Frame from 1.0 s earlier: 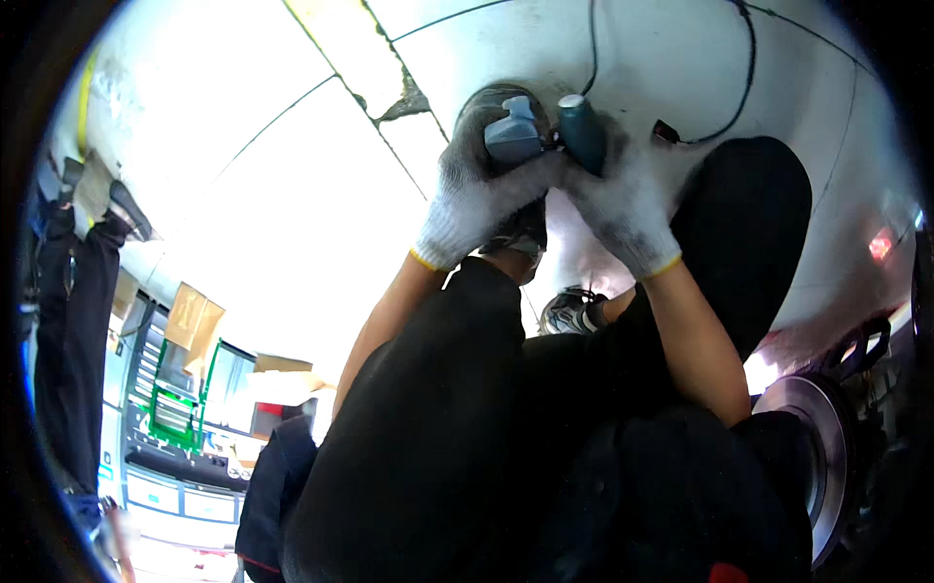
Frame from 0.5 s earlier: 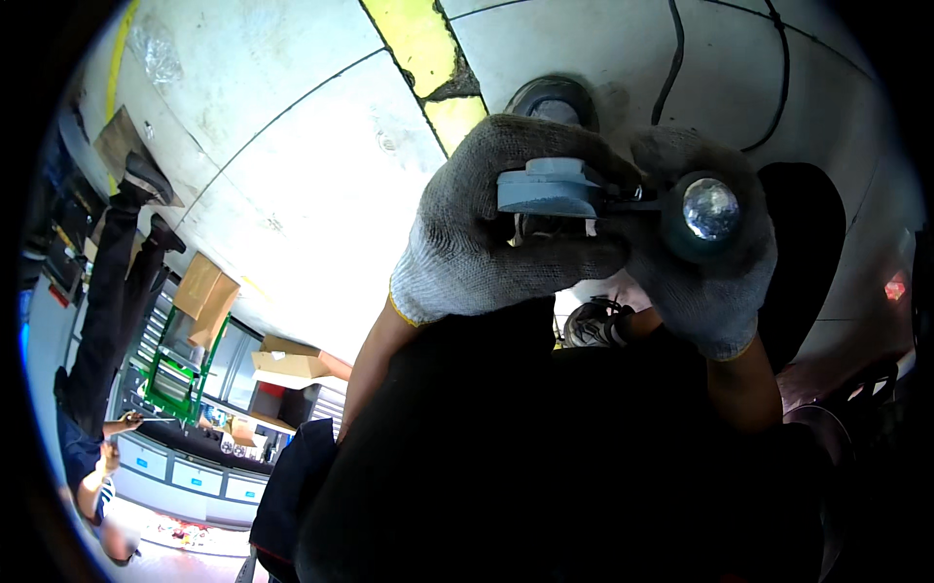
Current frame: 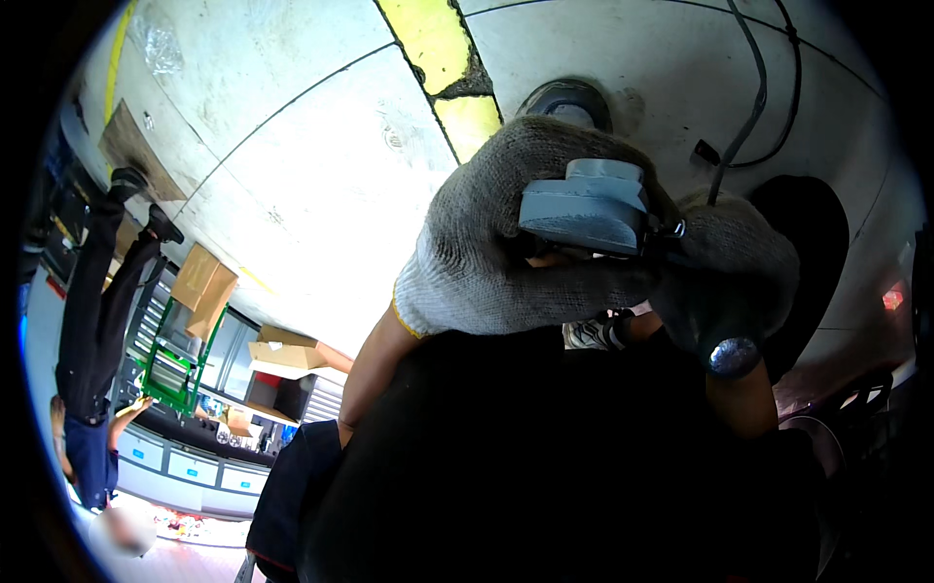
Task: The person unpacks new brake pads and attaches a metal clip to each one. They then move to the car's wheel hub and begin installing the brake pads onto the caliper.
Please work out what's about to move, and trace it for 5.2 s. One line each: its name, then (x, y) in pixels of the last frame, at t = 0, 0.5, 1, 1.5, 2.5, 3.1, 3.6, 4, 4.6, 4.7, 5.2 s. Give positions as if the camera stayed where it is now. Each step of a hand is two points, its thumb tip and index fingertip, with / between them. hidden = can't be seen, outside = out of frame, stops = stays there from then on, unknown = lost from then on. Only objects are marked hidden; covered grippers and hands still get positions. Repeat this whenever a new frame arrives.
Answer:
gray and black brake pad with spring clip: (584, 208) (580, 210) (572, 217) (646, 308) hidden (631, 160) (620, 154) (632, 148) (651, 149) (664, 172) (632, 208)
screwdriver with dark green handle: (724, 332) (695, 337) (736, 302) (708, 155) (757, 195) (756, 186) (753, 183) (762, 187) (773, 194) (778, 193) (780, 181)
black wear sensor cable: (762, 80) (768, 84) (754, 83) (784, 86) (798, 105) (792, 102) (754, 77) (731, 80) (782, 85) (763, 84) (708, 99)
left hand: (618, 299)/(613, 158) (623, 306)/(629, 164) (602, 292)/(604, 164) (632, 243)/(658, 248) (662, 251)/(702, 252) (681, 205)/(555, 8) (629, 183)/(622, 68) (638, 189)/(651, 97) (649, 205)/(682, 161) (645, 211)/(673, 138) (630, 220)/(646, 144)
right hand: (637, 317)/(651, 241) (627, 312)/(633, 249) (647, 288)/(705, 202) (642, 232)/(640, 196) (678, 229)/(693, 180) (661, 211)/(683, 165) (670, 215)/(686, 163) (680, 217)/(698, 159) (694, 219)/(703, 166) (698, 216)/(704, 159) (699, 216)/(713, 142)

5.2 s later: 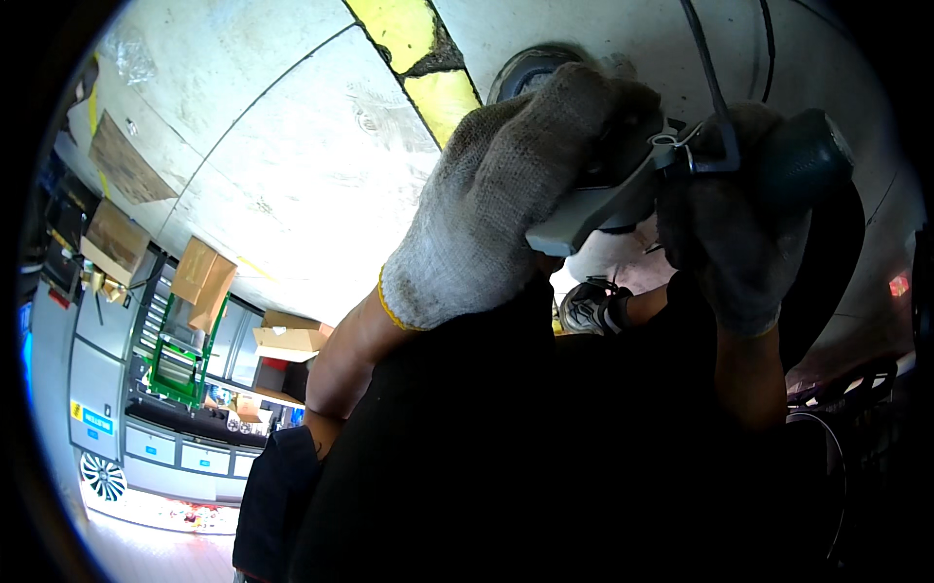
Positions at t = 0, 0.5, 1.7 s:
gray and black brake pad with spring clip: (613, 189) (601, 203) (530, 55)
screwdriver with dark green handle: (798, 162) (772, 201) (680, 68)
black wear sensor cable: (705, 55) (699, 52) outside
left hand: (612, 203)/(629, 112) (602, 219)/(613, 121) (586, 109)/(569, 67)
right hand: (697, 199)/(713, 108) (656, 214)/(692, 143) (681, 70)/(634, 70)

